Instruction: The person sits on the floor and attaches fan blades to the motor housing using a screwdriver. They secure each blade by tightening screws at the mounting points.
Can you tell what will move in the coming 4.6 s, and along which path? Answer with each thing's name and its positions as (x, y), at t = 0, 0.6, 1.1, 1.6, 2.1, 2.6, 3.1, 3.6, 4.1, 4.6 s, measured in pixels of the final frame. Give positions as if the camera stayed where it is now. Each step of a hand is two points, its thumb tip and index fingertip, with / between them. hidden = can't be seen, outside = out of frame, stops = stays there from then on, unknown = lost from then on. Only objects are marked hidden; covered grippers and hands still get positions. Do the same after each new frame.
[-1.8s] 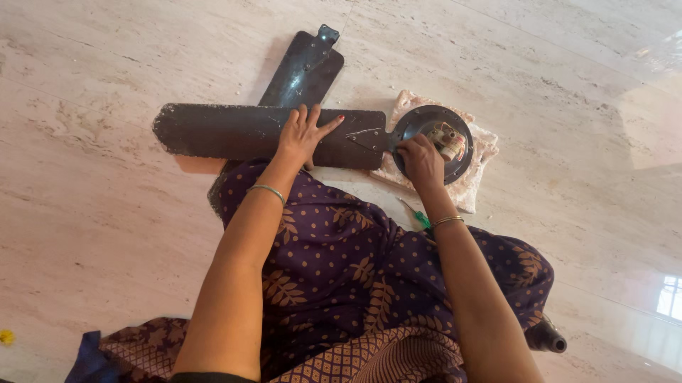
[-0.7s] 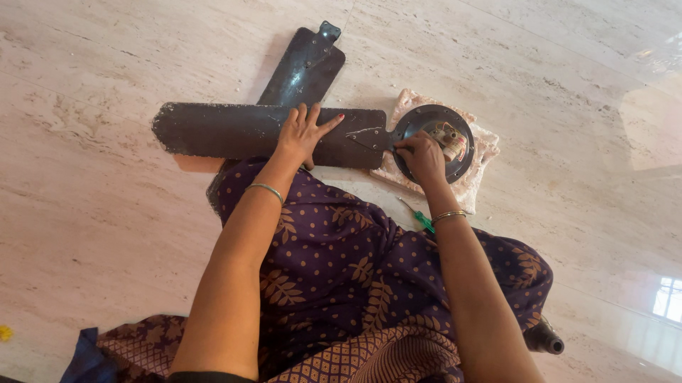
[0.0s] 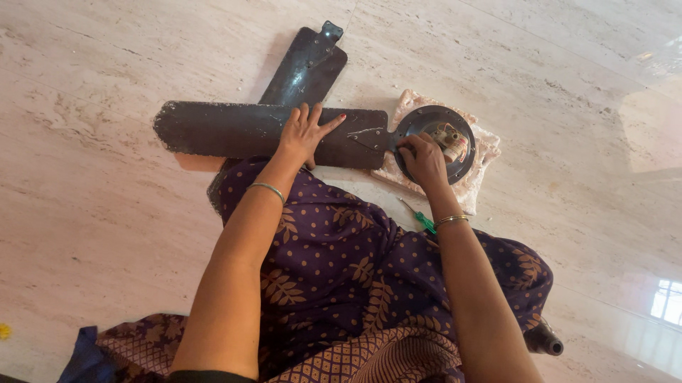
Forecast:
right hand: (401, 149)/(401, 145) (399, 149)/(405, 145) (395, 146)/(406, 147) (397, 147)/(409, 144) (398, 146)/(406, 144) (420, 171)/(428, 163) (481, 175)/(481, 165) (480, 177)/(479, 171) (480, 180)/(481, 173) (502, 161)/(503, 156)

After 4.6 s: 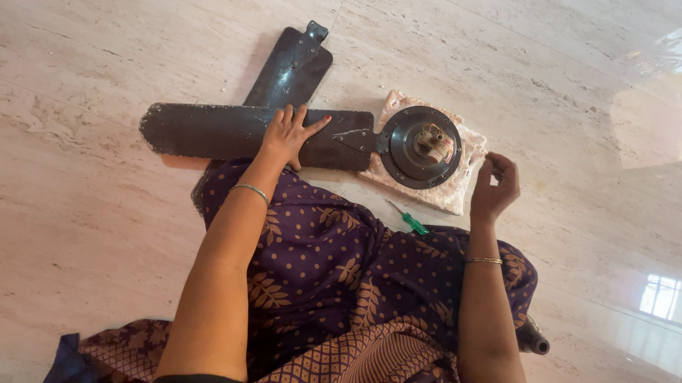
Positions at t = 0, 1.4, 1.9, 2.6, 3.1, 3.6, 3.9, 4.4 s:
small metal screw: (486, 156) (380, 134) (383, 132) (383, 132) (384, 133) (384, 134) stops
right hand: (489, 160)/(490, 155) (382, 133)/(385, 133) (386, 136)/(386, 132) (387, 135)/(388, 131) (390, 134)/(388, 130) (386, 138)/(386, 135) (384, 138)/(384, 135) (380, 137)/(386, 136)

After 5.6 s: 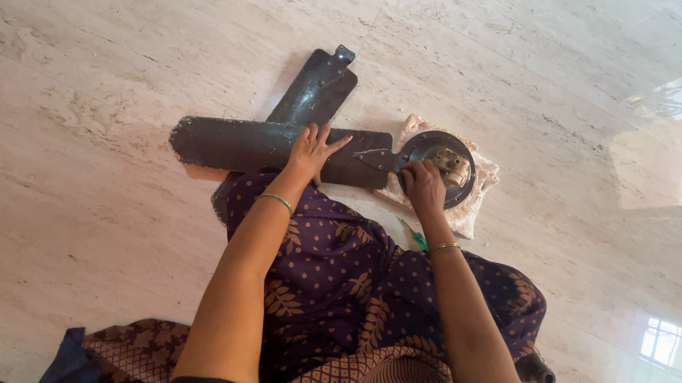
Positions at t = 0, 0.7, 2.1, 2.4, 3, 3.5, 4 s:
green-handled screwdriver: (419, 238) (423, 234) (420, 172) (423, 170) (408, 163) (407, 160) hidden
right hand: (404, 170)/(408, 169) (422, 242)/(431, 232) (423, 174)/(425, 168) (424, 173)/(421, 167) (406, 160)/(414, 154) (414, 160)/(422, 158) (408, 168)/(421, 167)

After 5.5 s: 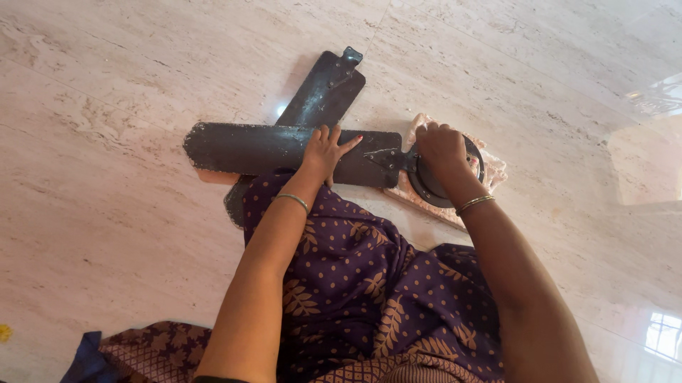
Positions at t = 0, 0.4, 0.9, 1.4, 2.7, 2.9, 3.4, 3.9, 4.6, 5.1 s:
right hand: (427, 142)/(429, 141) (426, 146)/(429, 143) (429, 146)/(429, 140) (425, 148)/(427, 147) (433, 170)/(436, 164) (435, 161)/(434, 160) (429, 166)/(431, 157) (423, 164)/(424, 159) (425, 160)/(427, 161) (434, 158)/(437, 151)

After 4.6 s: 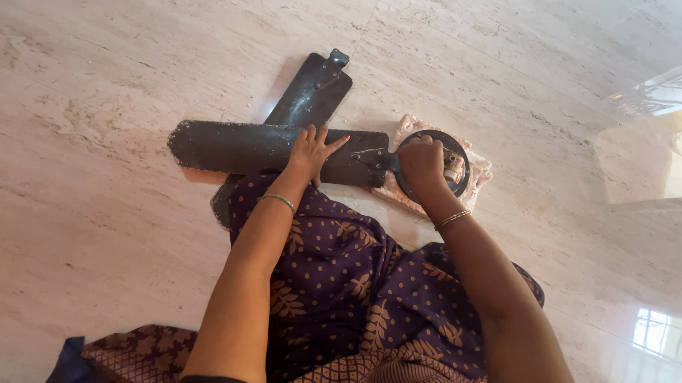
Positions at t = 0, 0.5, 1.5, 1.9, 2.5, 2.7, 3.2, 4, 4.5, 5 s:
right hand: (411, 158)/(413, 159) (420, 156)/(423, 149) (425, 144)/(420, 144) (412, 154)/(425, 151) (404, 149)/(413, 139) (413, 145)/(415, 144) (421, 153)/(422, 152) (406, 148)/(410, 141) (405, 158)/(411, 144) (409, 148)/(413, 147)

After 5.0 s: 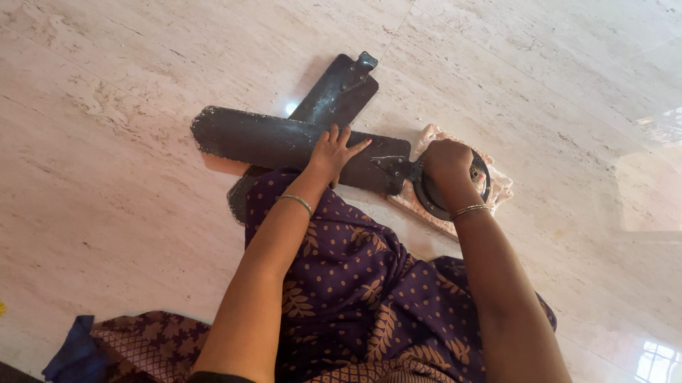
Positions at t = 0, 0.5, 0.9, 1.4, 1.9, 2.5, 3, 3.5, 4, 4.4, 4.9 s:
right hand: (432, 157)/(435, 156) (448, 178)/(442, 174) (447, 176)/(441, 177) (446, 177)/(440, 177) (447, 173)/(444, 177) (438, 176)/(441, 178) (429, 170)/(431, 168) (424, 169)/(424, 169) (427, 167)/(430, 164) (428, 178)/(429, 176) (429, 171)/(431, 168)

